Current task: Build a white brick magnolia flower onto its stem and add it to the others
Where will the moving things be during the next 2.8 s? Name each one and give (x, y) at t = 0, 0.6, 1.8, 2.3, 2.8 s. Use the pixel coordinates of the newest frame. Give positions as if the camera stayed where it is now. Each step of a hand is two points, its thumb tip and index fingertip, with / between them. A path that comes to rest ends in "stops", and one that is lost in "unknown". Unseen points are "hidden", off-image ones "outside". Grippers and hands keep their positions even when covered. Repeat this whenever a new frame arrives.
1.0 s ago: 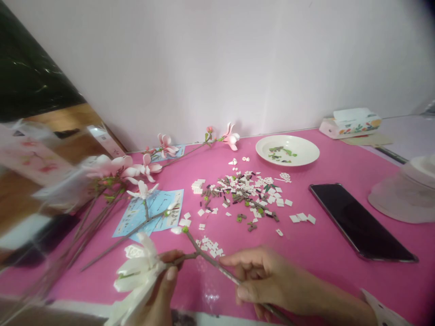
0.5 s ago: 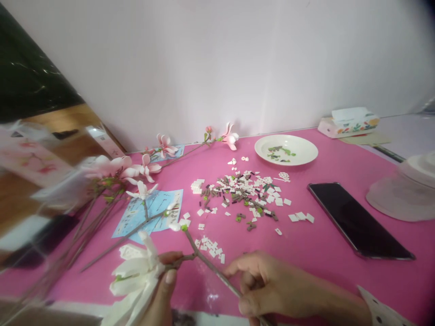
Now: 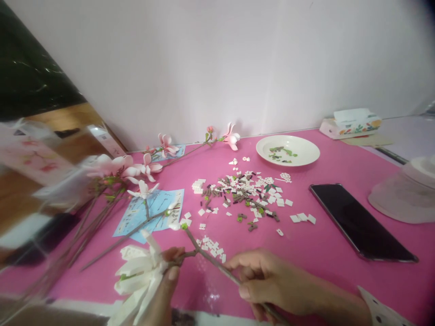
large white brick magnolia branch: (190, 254) (192, 257) (192, 255) (194, 255) (163, 260)
left hand: (172, 261)/(170, 254) (187, 257)/(189, 251) unknown
right hand: (243, 296)/(238, 296) (241, 294)/(240, 305) (241, 283)/(217, 262) unknown

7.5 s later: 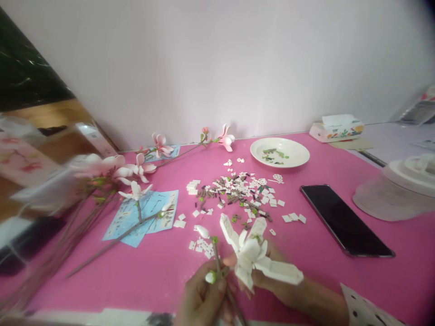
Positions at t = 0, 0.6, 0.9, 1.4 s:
left hand: (228, 275)/(234, 273) (225, 276)/(230, 285) (224, 275)/(228, 288) (222, 274)/(226, 294)

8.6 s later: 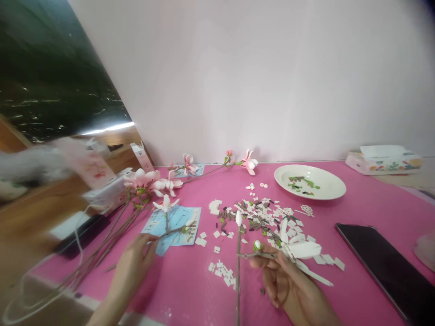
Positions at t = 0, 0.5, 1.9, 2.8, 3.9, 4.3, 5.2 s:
large white brick magnolia branch: (253, 255) (253, 256) (242, 269) (164, 225) (173, 221) (173, 222) (176, 220)
small white brick magnolia branch: (159, 238) (161, 238) (171, 246) stops
left hand: (157, 241)/(159, 243) (159, 239)/(165, 238) (231, 266)/(238, 282) (165, 217)/(160, 227) (171, 215)/(170, 221) (169, 214)/(166, 220) (219, 276)/(215, 245)
right hand: (276, 249)/(262, 257) (274, 249)/(259, 251) (266, 260)/(246, 263) (258, 284)/(238, 268) (257, 288)/(239, 286) stops

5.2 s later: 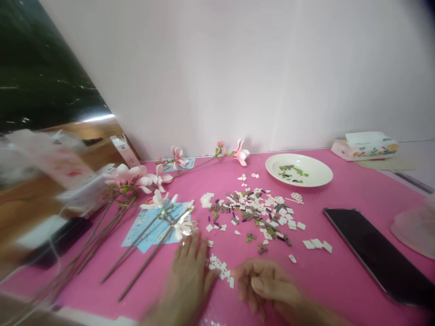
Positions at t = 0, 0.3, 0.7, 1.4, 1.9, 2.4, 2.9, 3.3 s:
left hand: (213, 269)/(208, 239) (216, 266)/(209, 240) (216, 261)/(211, 236) (228, 233)/(222, 222) (228, 222)/(221, 210) (237, 213)/(232, 203) (247, 205)/(241, 194) (251, 202)/(248, 196)
right hand: (249, 280)/(230, 278) (249, 284)/(229, 281) (250, 284)/(229, 283) (251, 285)/(230, 282) (251, 287)/(229, 285) (250, 287)/(231, 284) (253, 292)/(235, 283) (252, 296)/(233, 288)

